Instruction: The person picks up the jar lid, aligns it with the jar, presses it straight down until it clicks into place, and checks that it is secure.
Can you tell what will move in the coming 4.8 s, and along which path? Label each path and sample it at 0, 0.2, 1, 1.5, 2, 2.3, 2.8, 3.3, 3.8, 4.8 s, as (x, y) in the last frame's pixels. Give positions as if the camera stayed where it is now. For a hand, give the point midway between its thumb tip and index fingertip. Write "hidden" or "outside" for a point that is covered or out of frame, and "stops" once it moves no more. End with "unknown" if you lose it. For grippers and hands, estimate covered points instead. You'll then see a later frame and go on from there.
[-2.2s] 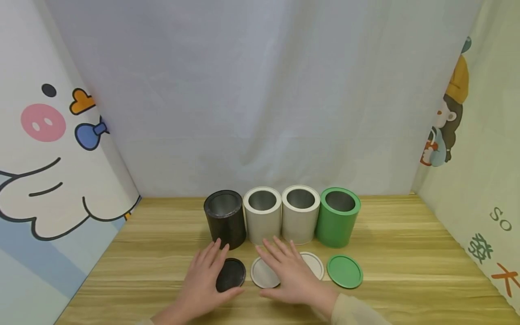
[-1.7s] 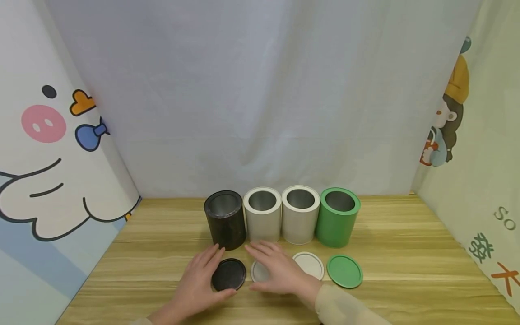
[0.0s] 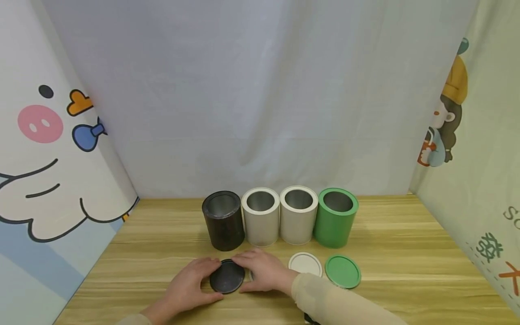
black round lid: (227, 276) (227, 276) (230, 269) (232, 265) (232, 246) (229, 233) (227, 222) (224, 211) (222, 203) (221, 203)
left hand: (223, 272) (224, 272) (224, 262) (227, 259) (223, 242) (220, 234) (218, 222) (214, 211) (213, 203) (212, 202)
right hand: (233, 267) (233, 267) (236, 259) (240, 256) (240, 240) (240, 229) (238, 218) (235, 206) (232, 199) (230, 200)

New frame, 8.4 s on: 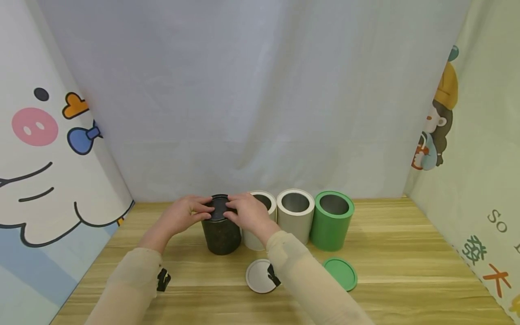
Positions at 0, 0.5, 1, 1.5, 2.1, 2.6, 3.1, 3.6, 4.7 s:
right hand: (224, 206) (224, 206) (224, 207) (224, 209) (224, 209) (224, 209) (226, 210) (233, 216) (262, 240)

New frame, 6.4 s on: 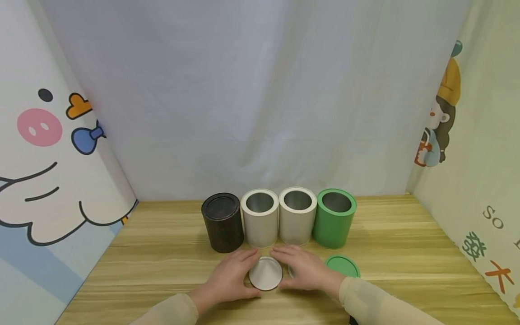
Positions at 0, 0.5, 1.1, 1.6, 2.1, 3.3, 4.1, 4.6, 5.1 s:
white round lid: (266, 273) (265, 273) (265, 273) (265, 274) (267, 271) (270, 245) (268, 225) (265, 213) (263, 205)
left hand: (258, 266) (258, 266) (257, 267) (257, 268) (258, 265) (258, 241) (257, 224) (255, 213) (251, 205)
right hand: (269, 263) (270, 265) (269, 266) (268, 267) (270, 264) (274, 240) (275, 222) (274, 210) (272, 203)

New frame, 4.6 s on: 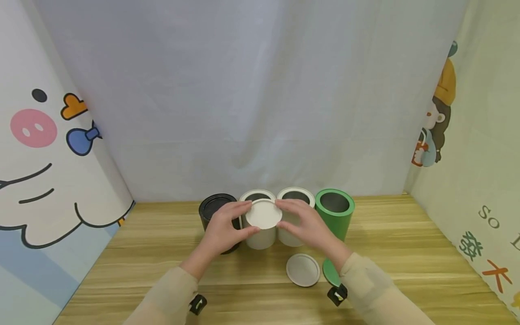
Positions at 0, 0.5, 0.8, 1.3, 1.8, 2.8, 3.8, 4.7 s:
white round lid: (263, 214) (261, 206) (259, 201) stops
left hand: (253, 214) (249, 206) stops
right hand: (272, 211) (270, 203) (267, 199) (266, 196) (265, 197) (265, 199) (261, 199) (261, 202)

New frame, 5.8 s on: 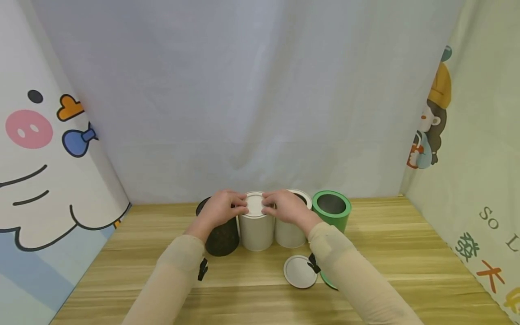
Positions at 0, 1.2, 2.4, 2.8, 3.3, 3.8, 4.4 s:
left hand: (246, 206) (246, 209) (249, 207) (256, 211) (267, 221) (277, 235) (289, 253)
right hand: (260, 208) (264, 209) (264, 208) (272, 215) (281, 223) (291, 233) (299, 248)

